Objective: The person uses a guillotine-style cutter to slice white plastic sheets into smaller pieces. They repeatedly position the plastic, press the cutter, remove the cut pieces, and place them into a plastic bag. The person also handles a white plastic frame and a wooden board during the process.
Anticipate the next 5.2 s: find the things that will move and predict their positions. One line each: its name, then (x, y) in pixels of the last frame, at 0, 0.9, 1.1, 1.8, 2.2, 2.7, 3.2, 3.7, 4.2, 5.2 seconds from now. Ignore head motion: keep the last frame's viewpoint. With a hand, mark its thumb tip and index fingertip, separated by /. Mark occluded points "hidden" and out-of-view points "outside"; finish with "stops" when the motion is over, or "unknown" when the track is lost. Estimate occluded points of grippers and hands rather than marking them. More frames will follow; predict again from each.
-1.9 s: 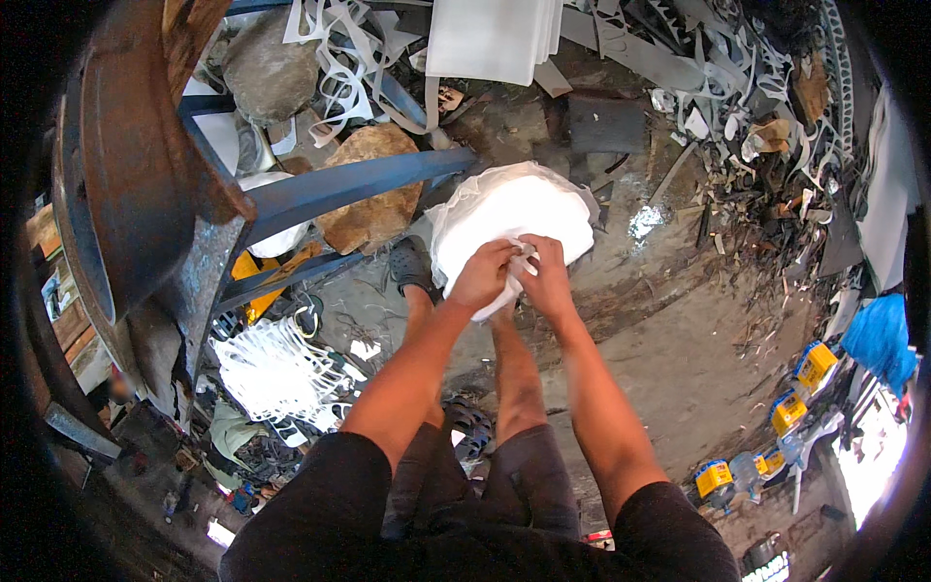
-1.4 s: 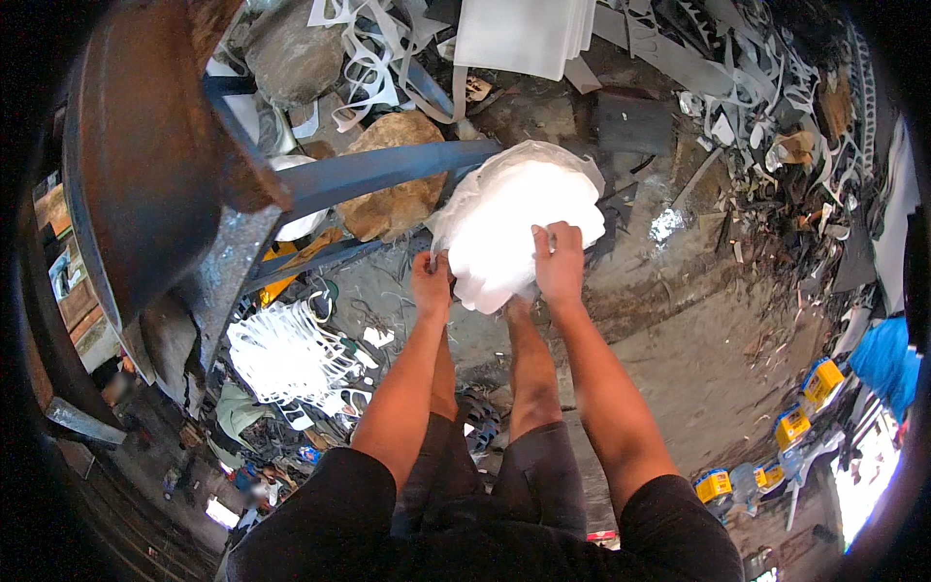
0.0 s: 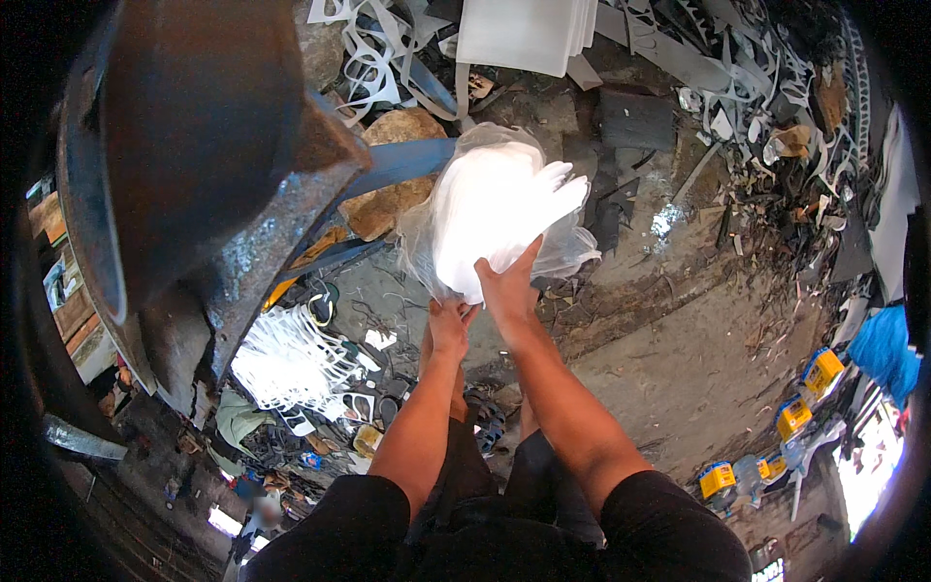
clear bag of white plastic pieces: (495, 215) (496, 213) (495, 221) (492, 212) (487, 209) (482, 212) (530, 224) (549, 228) stops
left hand: (457, 295)/(452, 287) (489, 280)/(492, 279) (497, 296)/(481, 290) (476, 249)/(445, 209) (524, 266)/(479, 216) (511, 261)/(473, 213) (555, 281)/(539, 225) (556, 284)/(557, 248) (544, 239)/(543, 228) (488, 208)/(461, 176)
right hand: (472, 262)/(541, 240) (498, 259)/(534, 242) (501, 262)/(534, 252) (496, 273)/(532, 251) (498, 281)/(513, 263) (522, 255)/(538, 234) (593, 271)/(599, 267) (607, 290)/(615, 271) (557, 289)/(570, 276) (611, 289)/(622, 286)

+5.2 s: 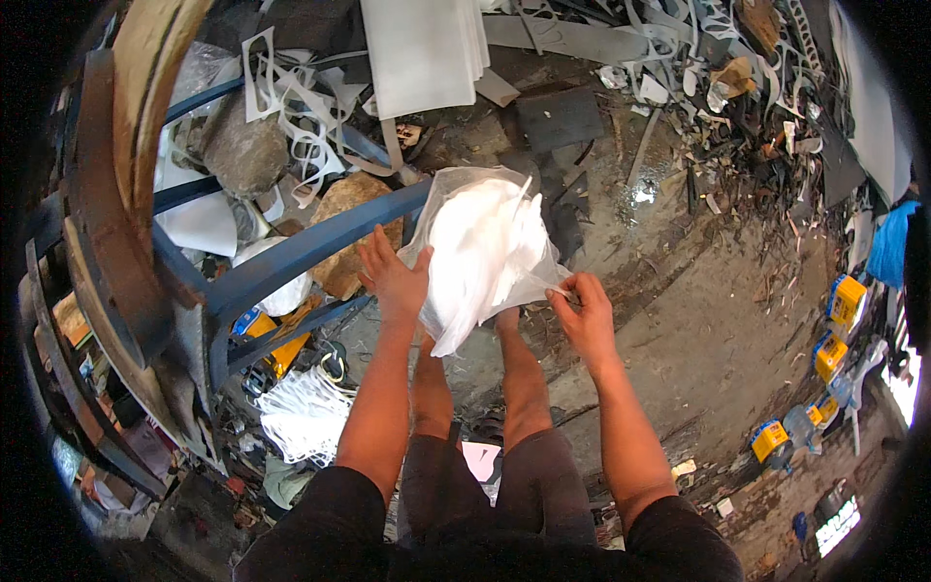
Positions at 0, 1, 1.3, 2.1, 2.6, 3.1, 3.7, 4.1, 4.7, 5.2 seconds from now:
clear bag of white plastic pieces: (483, 255) (451, 418) (446, 538) (455, 522) (364, 552) outside outside outside outside outside
left hand: (428, 250)/(396, 230) (401, 479)/(408, 464) (370, 550)/(359, 549) (416, 560)/(383, 544) (374, 534)/(376, 527) (319, 542)/(346, 547) outside outside outside outside
right hand: (552, 295)/(565, 289) (446, 471)/(442, 455) (480, 545)/(482, 534) (532, 485)/(535, 469) outside outside outside unknown

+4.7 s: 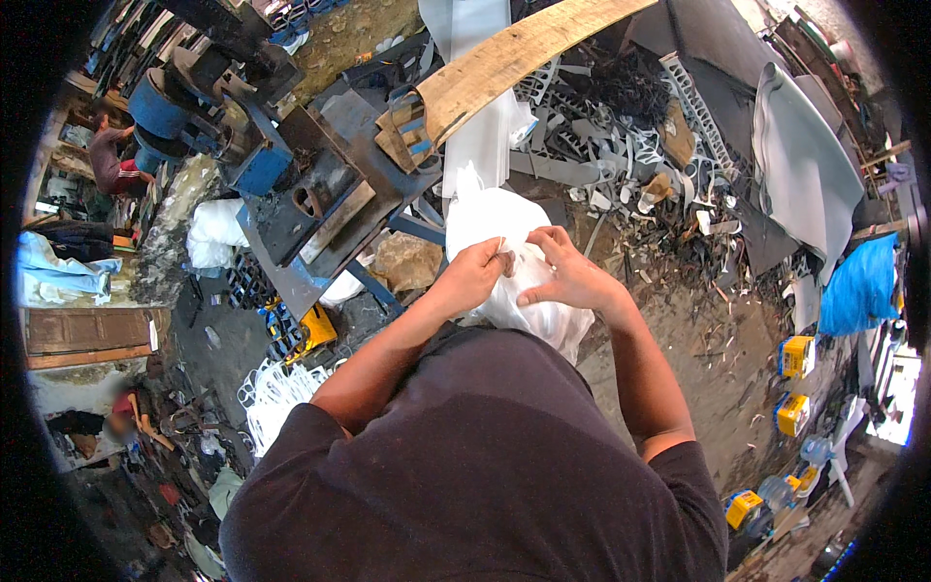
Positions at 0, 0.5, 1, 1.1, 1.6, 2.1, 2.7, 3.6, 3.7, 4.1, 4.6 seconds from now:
clear bag of white plastic pieces: (509, 259) (461, 258) (483, 260) (479, 262) (506, 254) (506, 258) (497, 279) (518, 259) (526, 242) (527, 242) (502, 225)
left hand: (506, 255)/(514, 256) (492, 253)/(501, 259) (481, 251)/(474, 257) (482, 252)/(475, 254) (488, 260)/(490, 255) (500, 253)/(502, 253) (497, 268)/(509, 268) (497, 245)/(510, 240) (520, 251)/(530, 245) (519, 238)/(526, 238) (510, 236)/(506, 221)
right hand: (522, 304)/(522, 239) (509, 296)/(517, 239) (492, 289)/(498, 259) (495, 289)/(499, 267) (513, 283)/(511, 266) (522, 279)/(520, 264) (514, 284)/(513, 263) (530, 268)/(530, 258) (526, 258)/(526, 248) (534, 244)/(530, 226) (522, 239)/(523, 231)

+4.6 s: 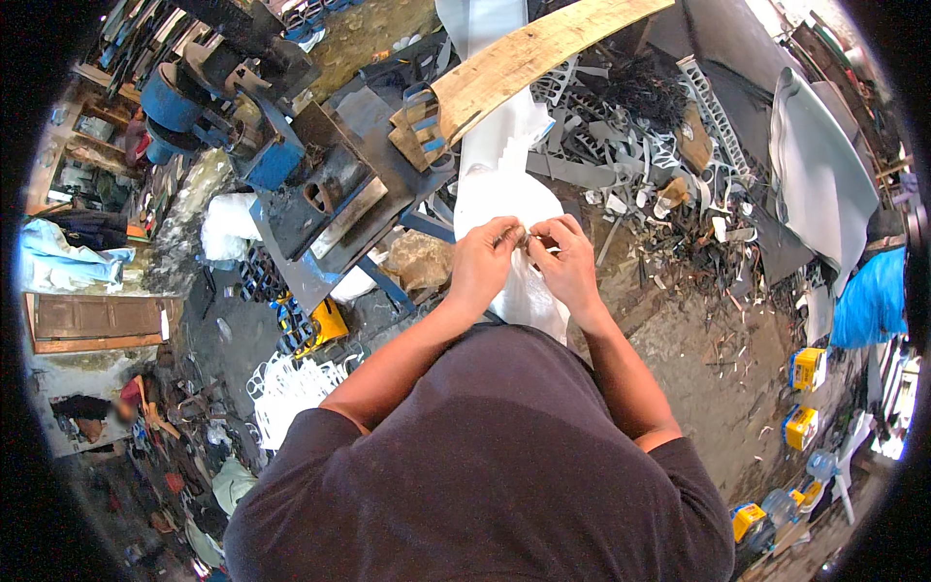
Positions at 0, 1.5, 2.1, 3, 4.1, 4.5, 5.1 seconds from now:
clear bag of white plastic pieces: (512, 226) (538, 251) (515, 281) (311, 399) (239, 190) stops
left hand: (521, 237)/(517, 221) (503, 217)/(508, 214) (501, 267)/(505, 260) (280, 426)/(279, 423) (312, 451)/(315, 455) (305, 431)/(306, 433) (330, 447)/(330, 448)
right hand: (533, 240)/(534, 232) (578, 290)/(589, 284) (538, 294)/(542, 238) (325, 432)/(288, 394) (174, 211)/(183, 186) (284, 279)/(297, 264) (458, 351)/(462, 356)

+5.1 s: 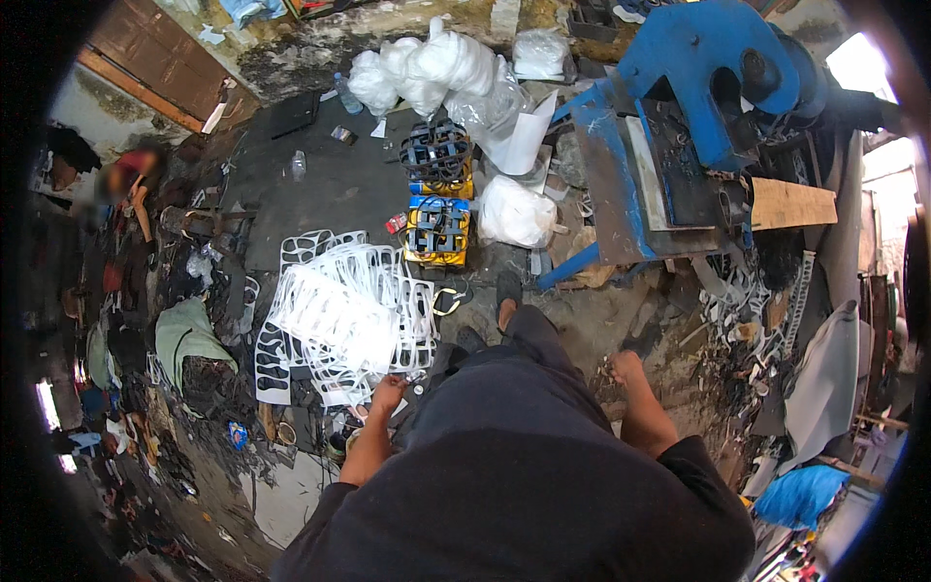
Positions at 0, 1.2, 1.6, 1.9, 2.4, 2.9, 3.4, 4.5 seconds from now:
clear bag of white plastic pieces: (516, 212) (501, 215) (505, 252) (512, 301) (601, 364) (676, 377) (696, 380) (692, 379)
left hand: (405, 380)/(398, 379) (431, 346)/(421, 343) (507, 271)/(511, 246) (522, 291)/(526, 270) (572, 318)/(596, 304) (678, 303)/(681, 299) (685, 325)/(708, 307) (675, 312)/(676, 303)
right hand: (608, 357)/(608, 363) (514, 223)/(520, 226) (524, 255)/(533, 255) (547, 309)/(555, 286) (634, 370)/(644, 365) (699, 417)/(722, 403) (739, 398)/(739, 390) (719, 421)/(724, 416)

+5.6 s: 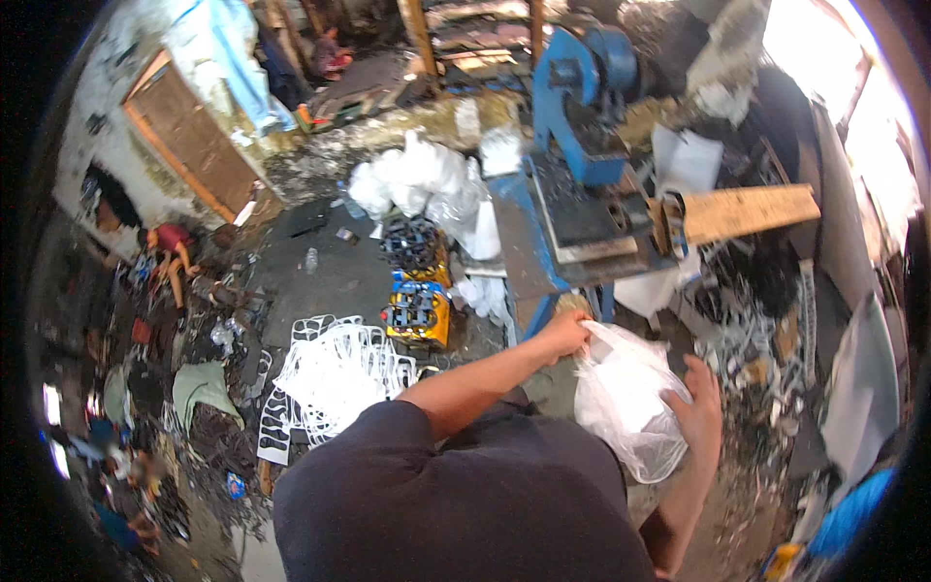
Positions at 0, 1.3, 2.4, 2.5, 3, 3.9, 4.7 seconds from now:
clear bag of white plastic pieces: (628, 396) (571, 366) (592, 356) (595, 356) (586, 355) (645, 355) (630, 356)
left hand: (589, 333)/(593, 325) (536, 304)/(543, 289) (556, 292)/(562, 301) (551, 288)/(559, 297) (551, 310)/(559, 287) (599, 316)/(596, 307) (601, 338)/(594, 349)
right hand: (678, 387)/(691, 363) (650, 377)/(655, 365) (693, 405)/(688, 397) (692, 405)/(686, 397) (676, 403)/(671, 398) (695, 392)/(696, 385) (667, 348)/(659, 356)

